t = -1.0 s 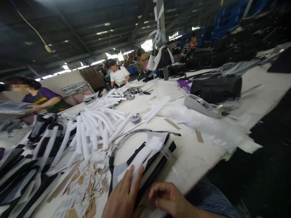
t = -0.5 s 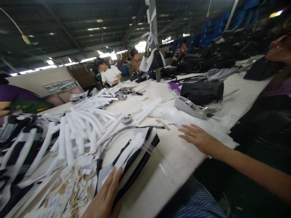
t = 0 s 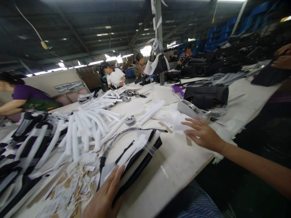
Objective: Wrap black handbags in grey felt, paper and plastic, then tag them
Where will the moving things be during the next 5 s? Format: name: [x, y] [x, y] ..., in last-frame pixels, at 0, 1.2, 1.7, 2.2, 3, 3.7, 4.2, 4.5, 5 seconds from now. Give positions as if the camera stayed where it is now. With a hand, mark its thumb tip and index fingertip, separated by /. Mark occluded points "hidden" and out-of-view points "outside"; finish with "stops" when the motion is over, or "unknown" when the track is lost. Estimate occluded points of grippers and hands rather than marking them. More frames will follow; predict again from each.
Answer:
black handbag wrapped in grey felt: [132, 159] [127, 151] [137, 148] [147, 151] [145, 162] [145, 158] [147, 152] [150, 160] [147, 161]
translucent plastic strip: [182, 122] hidden hidden hidden hidden [123, 140] [125, 182] [134, 178] [137, 169]
left hand: [112, 191]/[121, 168] [113, 187]/[115, 163] [127, 173]/[133, 158] [147, 169]/[149, 159] [155, 168]/[156, 164] [153, 168]/[155, 163] [157, 173]/[155, 162] [154, 174]/[156, 162] [153, 172]/[154, 163]

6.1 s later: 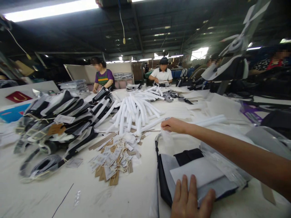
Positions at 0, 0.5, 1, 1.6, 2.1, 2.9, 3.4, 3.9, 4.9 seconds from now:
black handbag wrapped in grey felt: [198, 172] [197, 172] [201, 169] [200, 170] [202, 170] [204, 170] [200, 177] [201, 173] [203, 173]
translucent plastic strip: [167, 138] [168, 141] [174, 164] [175, 165] [176, 167] [180, 170] [176, 169] [177, 170] outside
left hand: [210, 193]/[213, 188] [209, 194]/[213, 188] [207, 197]/[212, 190] [200, 200]/[202, 189] [195, 202]/[196, 191] [201, 207]/[190, 185] [198, 206]/[192, 187] [192, 204]/[195, 189] [191, 204]/[196, 190]
right hand: [164, 128]/[164, 131] [164, 130]/[165, 131] [183, 168]/[180, 172] [187, 173]/[185, 178] [193, 188]/[184, 184] [203, 200]/[190, 189] [178, 159]/[174, 160] [196, 171]/[186, 164] outside

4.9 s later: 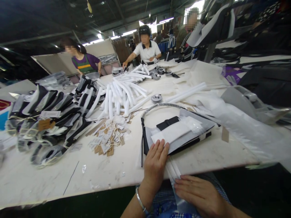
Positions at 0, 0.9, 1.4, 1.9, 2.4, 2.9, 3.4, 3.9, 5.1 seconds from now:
translucent plastic strip: [173, 171] [176, 178] [173, 170] [177, 176] [177, 176] [176, 176] [174, 173] [166, 155] [158, 142]
left hand: [166, 154]/[169, 144] [166, 154]/[168, 144] [168, 154]/[168, 143] [167, 155]/[168, 143] [167, 155]/[168, 143] [167, 155]/[168, 143] [165, 156]/[168, 145] [163, 158]/[166, 149] [157, 163]/[160, 149]
right hand: [189, 196]/[176, 193] [181, 179]/[173, 172] [179, 171]/[172, 155] [183, 174]/[177, 172] [190, 182]/[178, 177] [191, 190]/[178, 185] [186, 177]/[175, 180] [173, 152]/[165, 157] [161, 142]/[162, 143]

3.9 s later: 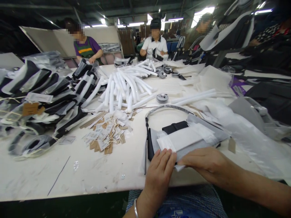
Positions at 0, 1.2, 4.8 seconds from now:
translucent plastic strip: [179, 163] [166, 146] hidden
left hand: [171, 165]/[175, 155] [165, 169]/[169, 155] unknown
right hand: [188, 161]/[178, 166] [168, 145]/[169, 147] outside

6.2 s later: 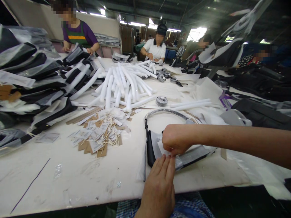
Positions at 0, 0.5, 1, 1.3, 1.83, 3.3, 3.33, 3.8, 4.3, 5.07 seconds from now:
black handbag wrapped in grey felt: [182, 148] [180, 147] [177, 145] [178, 143] [182, 145] [186, 149] [186, 149] [189, 148] [201, 148] [207, 139]
translucent plastic strip: [172, 156] [172, 158] [169, 155] [169, 152] [167, 150] [169, 152] [169, 152] [168, 152] [176, 159] hidden
left hand: [166, 179]/[175, 159] [173, 179]/[177, 163] [176, 176]/[176, 162] [174, 174]/[175, 162] [172, 174]/[176, 163] [163, 181]/[176, 163] [163, 181]/[176, 163] [147, 145]/[142, 134] [163, 133]/[156, 123] [182, 146]/[184, 144]
right hand: [173, 154]/[173, 152] [171, 155]/[171, 145] [170, 150]/[171, 144] [165, 143]/[165, 135] [166, 148]/[155, 128] [158, 138]/[154, 134] [157, 136]/[154, 134] [210, 134]/[206, 128] [210, 145]/[209, 133] [190, 157]/[186, 146]

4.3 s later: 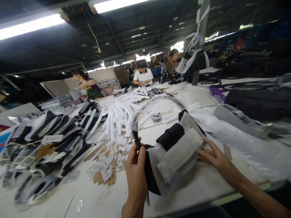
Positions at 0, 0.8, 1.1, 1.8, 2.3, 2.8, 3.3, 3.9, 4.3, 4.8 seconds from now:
black handbag wrapped in grey felt: [173, 154] [177, 148] [176, 145] [173, 140] [174, 146] [174, 151] [173, 150] [168, 154] stops
coiled strap in plastic wrap: [156, 117] [156, 117] [156, 117] [159, 118] [167, 122] [168, 121] [168, 122] [177, 122] [160, 113] [161, 123]
brown cardboard strip: hidden hidden hidden [197, 130] [197, 130] [197, 130] [197, 130] [198, 130] [191, 128] [192, 122]
left hand: [144, 149]/[142, 142] [154, 157]/[161, 154] [135, 127]/[135, 127] [162, 118]/[161, 115] [174, 135]/[176, 132] [175, 117]/[176, 126] [177, 122]/[176, 124] [188, 116]/[186, 118] [168, 105]/[168, 106] [167, 112]/[168, 115]
right hand: [198, 148]/[199, 136] [179, 165]/[165, 156] unknown

